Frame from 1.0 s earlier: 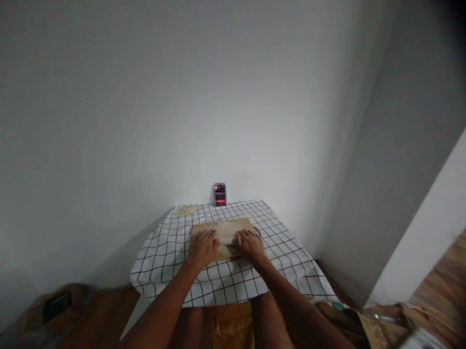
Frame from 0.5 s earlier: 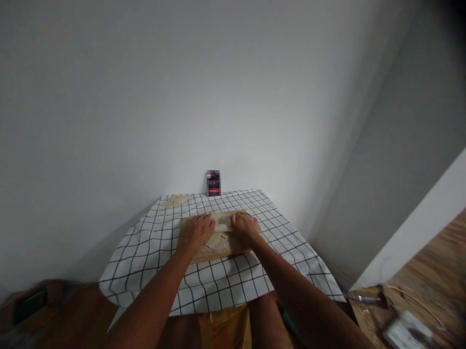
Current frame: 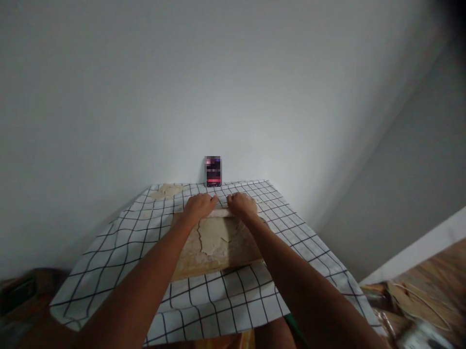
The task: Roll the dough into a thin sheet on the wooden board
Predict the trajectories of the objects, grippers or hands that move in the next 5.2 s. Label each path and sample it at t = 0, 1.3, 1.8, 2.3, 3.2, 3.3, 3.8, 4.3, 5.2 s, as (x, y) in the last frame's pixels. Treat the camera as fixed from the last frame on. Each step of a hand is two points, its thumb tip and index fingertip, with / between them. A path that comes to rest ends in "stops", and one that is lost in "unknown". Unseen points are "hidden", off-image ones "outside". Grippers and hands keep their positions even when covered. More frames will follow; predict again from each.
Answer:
wooden rolling pin: (221, 212) (220, 215) (223, 224) (217, 224) (221, 201) (221, 200) (234, 192) (243, 190) (241, 190)
left hand: (216, 197)/(210, 205) (209, 201)/(205, 204) (211, 223)/(212, 225) (190, 221)/(196, 218) (192, 214)/(197, 215) (193, 215)/(197, 215) (194, 213)/(198, 214) (209, 210)/(213, 210) (204, 214)/(207, 212)
right hand: (230, 196)/(234, 201) (231, 201)/(233, 203) (234, 220)/(233, 220) (227, 229)/(236, 223) (230, 210)/(234, 209) (230, 209)/(234, 209) (236, 202)/(240, 206) stops

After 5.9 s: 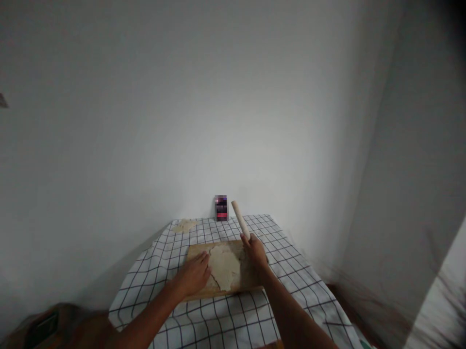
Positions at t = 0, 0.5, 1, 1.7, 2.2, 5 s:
left hand: (209, 268)/(212, 257) (218, 258)/(218, 249) (221, 256)/(222, 246) (220, 250)/(222, 246) (220, 250)/(223, 243) (222, 245)/(227, 244)

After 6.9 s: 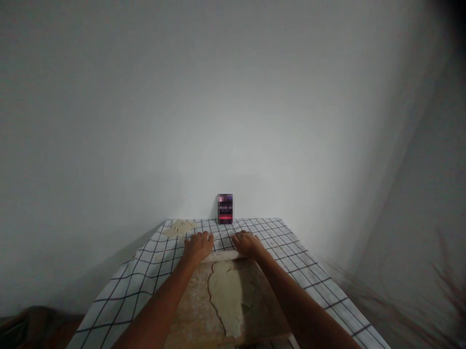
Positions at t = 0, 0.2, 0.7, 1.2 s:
wooden rolling pin: (224, 255) (224, 255) (227, 262) (229, 275)
left hand: (211, 237)/(209, 239) (211, 238)/(208, 239) (212, 255)/(209, 246) (217, 278)/(215, 263)
right hand: (233, 237)/(234, 242) (233, 238)/(234, 242) (241, 252)/(239, 251) unknown

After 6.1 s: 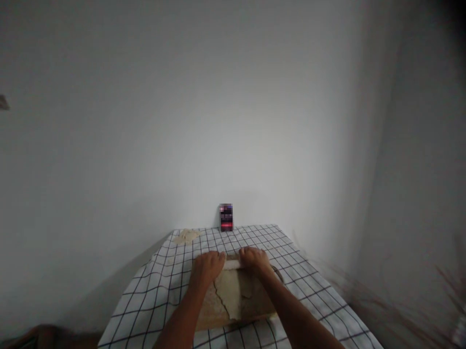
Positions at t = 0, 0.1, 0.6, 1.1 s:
left hand: (220, 255)/(219, 259) (219, 253)/(220, 256) (219, 261)/(221, 262) (223, 274)/(222, 269)
right hand: (245, 255)/(243, 256) (243, 252)/(242, 255) (245, 255)/(243, 257) (248, 269)/(246, 270)

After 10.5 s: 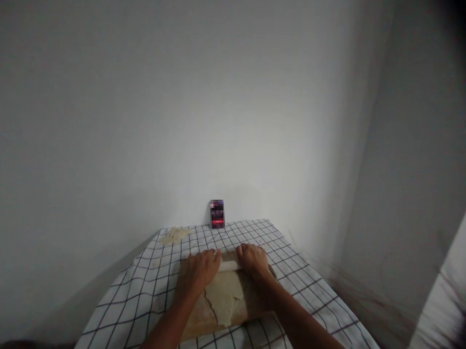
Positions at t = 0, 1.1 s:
left hand: (217, 254)/(217, 255) (220, 270)/(222, 265)
right hand: (241, 246)/(242, 254) (243, 267)/(241, 271)

